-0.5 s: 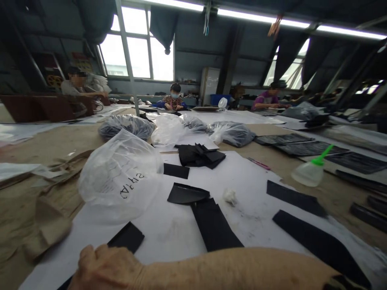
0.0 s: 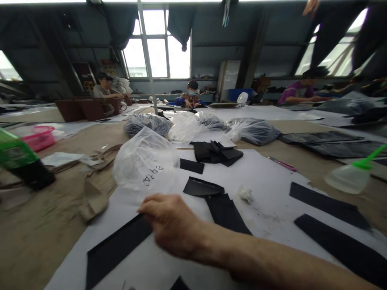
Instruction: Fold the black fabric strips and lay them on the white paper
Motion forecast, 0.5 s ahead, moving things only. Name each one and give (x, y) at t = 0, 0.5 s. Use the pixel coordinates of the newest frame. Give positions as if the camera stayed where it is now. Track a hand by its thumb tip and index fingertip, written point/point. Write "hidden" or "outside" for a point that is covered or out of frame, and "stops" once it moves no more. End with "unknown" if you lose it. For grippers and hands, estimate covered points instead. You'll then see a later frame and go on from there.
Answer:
right hand: (147, 227)/(137, 226) (203, 266)/(198, 271)

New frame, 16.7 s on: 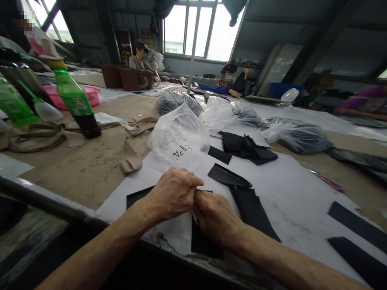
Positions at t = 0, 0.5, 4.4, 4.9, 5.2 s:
black fabric strip: (206, 239) (207, 216) (212, 225) (209, 228) (220, 226)
crumpled white wiping cloth: hidden (191, 239) (297, 211) stops
left hand: (194, 191)/(202, 197) (198, 210)/(202, 201) unknown
right hand: (201, 209)/(195, 209) (204, 254)/(199, 260) (231, 193)/(225, 199) (204, 199)/(201, 202) (231, 199)/(227, 219)

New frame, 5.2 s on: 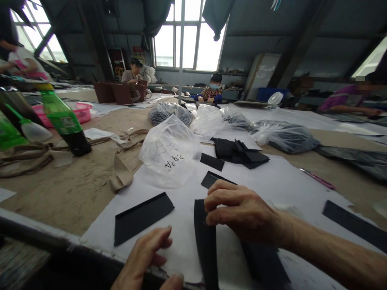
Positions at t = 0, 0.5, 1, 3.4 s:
black fabric strip: (206, 243) (228, 278) outside (159, 248)
right hand: (218, 211)/(214, 234) (243, 233)/(232, 221) (243, 277)/outside (173, 214)/(173, 229)

